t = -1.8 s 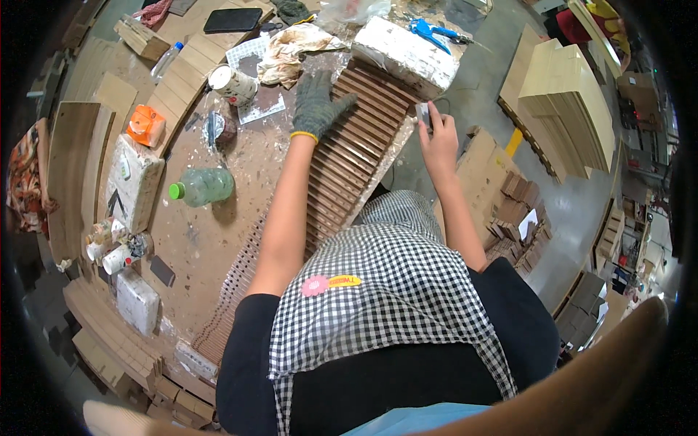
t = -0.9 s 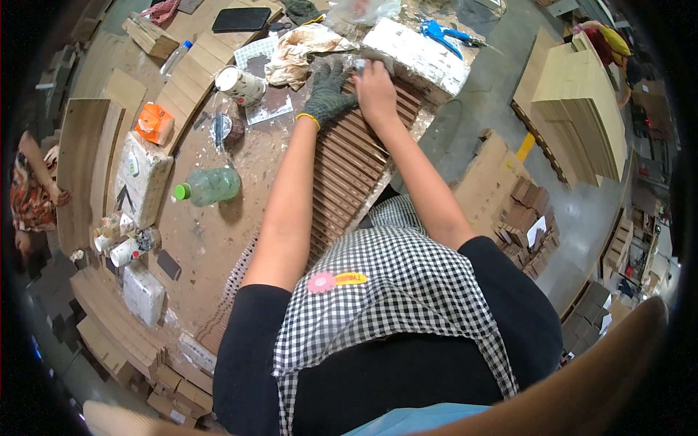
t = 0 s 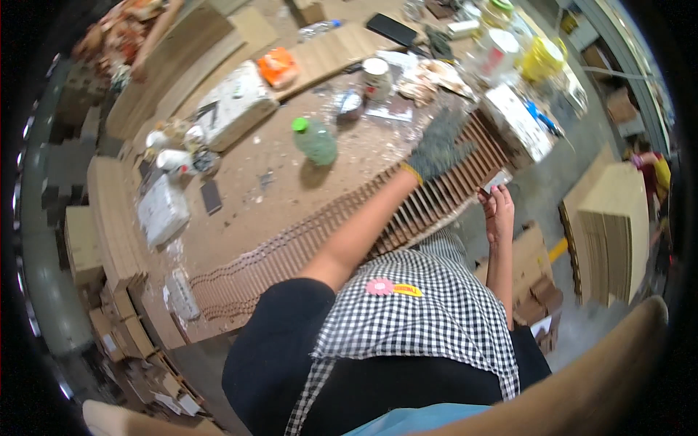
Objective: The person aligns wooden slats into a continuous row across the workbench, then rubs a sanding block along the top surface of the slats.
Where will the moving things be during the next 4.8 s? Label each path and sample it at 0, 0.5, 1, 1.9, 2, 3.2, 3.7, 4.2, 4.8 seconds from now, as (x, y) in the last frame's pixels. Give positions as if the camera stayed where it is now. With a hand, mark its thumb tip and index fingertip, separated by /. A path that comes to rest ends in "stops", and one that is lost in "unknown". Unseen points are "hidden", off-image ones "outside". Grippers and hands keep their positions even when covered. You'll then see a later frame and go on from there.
small sanding block: (494, 183) (328, 262) (357, 293) (347, 290) (345, 289) (346, 249) (369, 171) (378, 126) (383, 111)
green plastic bottle: (315, 143) (315, 143) (338, 167) (288, 152) stops
white printed paper cup: (376, 77) (376, 77) (376, 77) (399, 90) (399, 92) (339, 201) stops
thin dark applicator stick: hidden hidden hidden hidden hidden (471, 106) (388, 90) (399, 80) (415, 90)
left hand: (467, 151)/(456, 116) (333, 271)/(327, 256) (362, 301)/(354, 295) (352, 297)/(340, 291) (353, 294)/(341, 287) (353, 258)/(331, 248) (373, 183)/(346, 163) (382, 132)/(358, 121) (392, 118)/(357, 104)
right hand: (491, 189)/(488, 181) (340, 253)/(337, 220) (320, 172)/(317, 153) (390, 85)/(396, 60) (394, 85)/(400, 61) (434, 98)/(432, 89) (391, 88)/(389, 86) (414, 82)/(412, 80) (434, 96)/(430, 92)

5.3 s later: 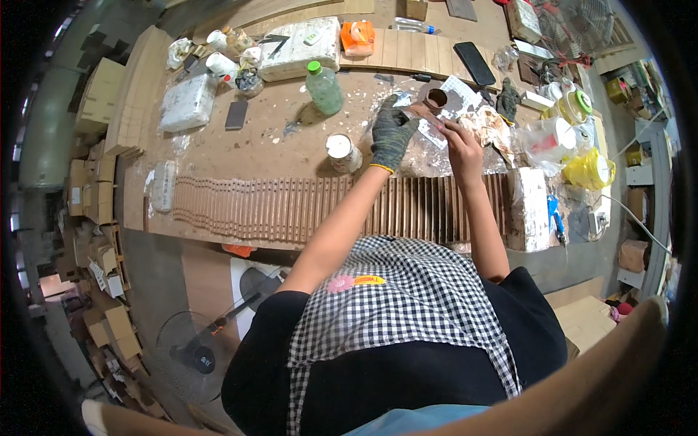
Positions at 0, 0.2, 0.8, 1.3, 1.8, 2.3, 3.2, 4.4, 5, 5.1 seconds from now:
small sanding block: (412, 113) (409, 114) (405, 122) (379, 145) (325, 165) (325, 198) (369, 179) (428, 160) (438, 228) (449, 224)
white printed paper cup: (342, 153) (342, 153) (342, 153) (342, 153) (345, 151) (461, 104) (430, 93) stops
thin dark applicator stick: (435, 121) (450, 120) (434, 121) (440, 103) hidden hidden hidden hidden hidden hidden
left hand: (418, 123)/(400, 98) (413, 126)/(394, 100) (406, 133)/(388, 105) (380, 155)/(360, 126) (336, 179)/(308, 157) (331, 208)/(310, 193) (375, 194)/(356, 174) (384, 206)/(384, 193) (385, 216)/(398, 191) (392, 214)/(405, 187)
right hand: (448, 133)/(444, 127) (468, 136)/(468, 128) (447, 128)/(445, 125) (447, 106)/(450, 103) (344, 171)/(330, 136) (458, 103)/(481, 91) (379, 190)/(372, 179) (440, 159)/(429, 163) (444, 234)/(440, 225) (449, 228)/(453, 220)

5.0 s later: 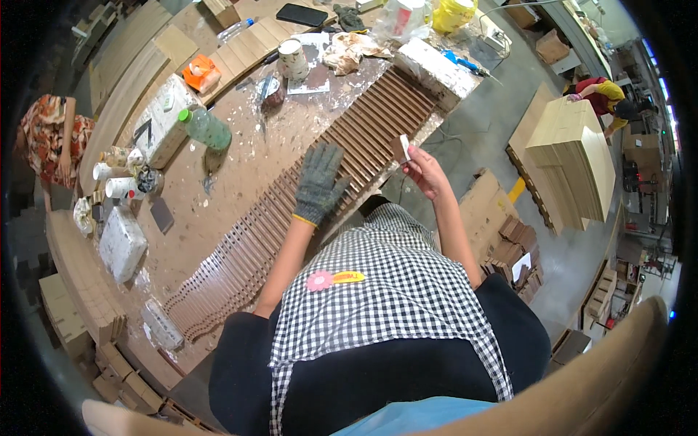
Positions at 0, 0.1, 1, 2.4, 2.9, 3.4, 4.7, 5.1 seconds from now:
small sanding block: (400, 148) (405, 138) (437, 120) (393, 62) (448, 110) (382, 75) (385, 90) (422, 122)
left hand: (349, 178)/(341, 149) (353, 172)/(343, 141) (355, 160)/(345, 138) (376, 141)/(367, 117) (372, 138)/(363, 116) (375, 140)/(368, 117) (376, 140)/(372, 122) (361, 112)/(347, 89)
right hand: (409, 149)/(399, 146) (408, 141)/(405, 132) (445, 130)/(439, 116) (395, 69)/(392, 61) (450, 121)/(453, 109) (392, 81)/(379, 72) (400, 98)/(383, 86) (435, 135)/(426, 121)

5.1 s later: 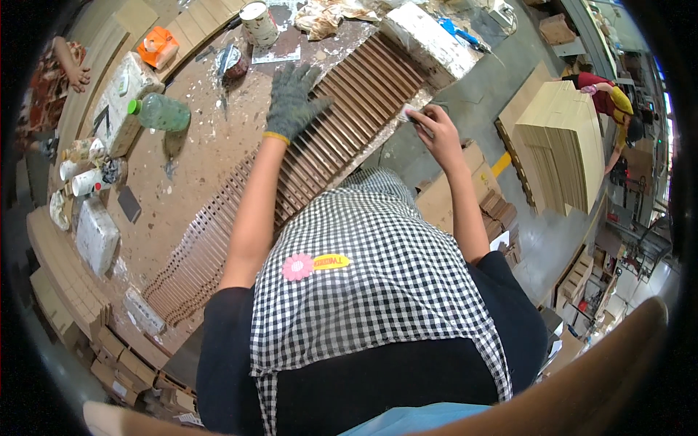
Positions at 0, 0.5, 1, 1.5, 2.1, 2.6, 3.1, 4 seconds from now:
small sanding block: (406, 113) (346, 61) (415, 122) (345, 69) (427, 113) (448, 128) (454, 143) (434, 154)
brown wooden slat: hidden hidden hidden hidden (409, 153) hidden hidden (389, 109)
left hand: (334, 97)/(319, 68) (348, 103)/(338, 73) (343, 98)/(331, 66) unknown
right hand: (419, 130)/(411, 113) (359, 66)/(341, 55) (424, 140)/(408, 118) (356, 80)/(339, 66) (423, 125)/(429, 105) (448, 132)/(447, 123) (453, 147)/(450, 142) (436, 159)/(432, 155)

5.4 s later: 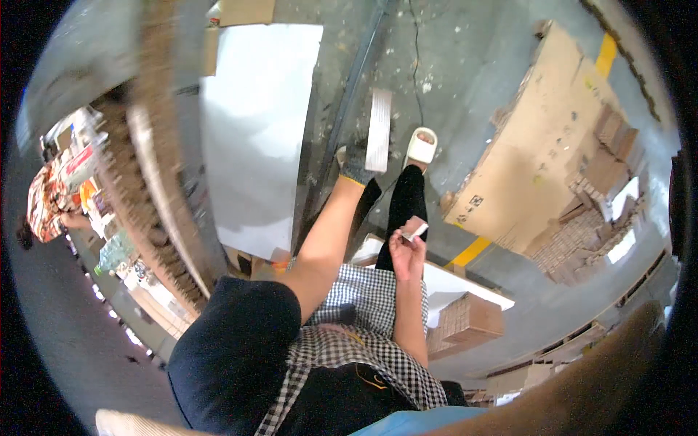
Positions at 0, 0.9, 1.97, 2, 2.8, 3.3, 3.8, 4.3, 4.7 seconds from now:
small sanding block: (413, 229) (222, 415) (200, 347) (203, 350) (248, 326) (178, 230) (220, 266) (210, 299) (193, 303)
brown wooden slat: (378, 131) (218, 393) (138, 330) (141, 333) (180, 279) (143, 246) (159, 248) (160, 245) hidden
left hand: (363, 127)/(385, 122) (258, 375)/(247, 342) (153, 322)/(155, 295) (156, 327)/(158, 299) (152, 229)/(149, 203) (155, 241)/(145, 206) (146, 206)/(143, 177) (119, 227)/(118, 177) (147, 243)/(135, 186)
right hand: (416, 238)/(409, 227) (258, 422)/(225, 427) (185, 339)/(191, 323) (189, 341)/(194, 326) (228, 313)/(245, 306) (189, 247)/(185, 232) (202, 260)/(214, 247) (188, 289)/(200, 270) (179, 294)/(193, 288)

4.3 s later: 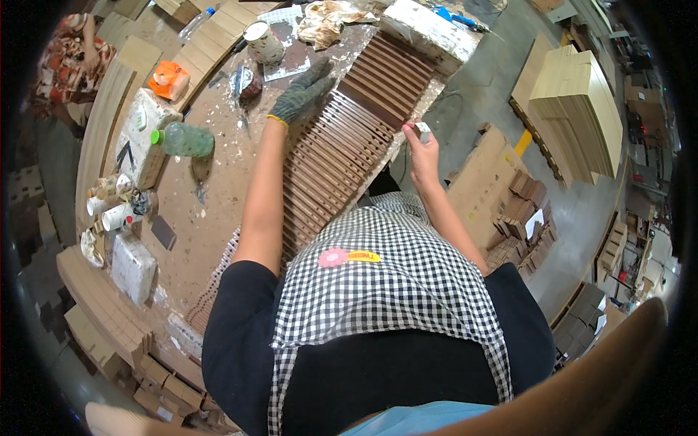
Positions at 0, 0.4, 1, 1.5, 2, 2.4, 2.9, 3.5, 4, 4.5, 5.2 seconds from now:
small sanding block: (422, 132) (426, 124) (379, 104) (353, 82) (400, 129) (341, 85) (383, 125) (383, 143) (401, 132) (408, 134) (349, 77)
left hand: (332, 84)/(326, 60) (347, 106)/(333, 73) (344, 110)/(331, 84) (354, 116)/(339, 89) (335, 116)/(323, 87) (343, 120)/(331, 92) (344, 118)/(331, 92) (327, 123)/(320, 97) (331, 121)/(318, 93) (344, 119)/(328, 87) (348, 122)/(331, 89)
right hand: (406, 127)/(408, 121) (411, 122)/(413, 125) (386, 112)/(378, 99) (363, 87)/(348, 78) (412, 140)/(405, 125) (358, 88)/(339, 81) (401, 131)/(382, 120) (384, 145)/(385, 136) (399, 137)/(410, 124) (410, 148)/(404, 132) (354, 85)/(345, 72)

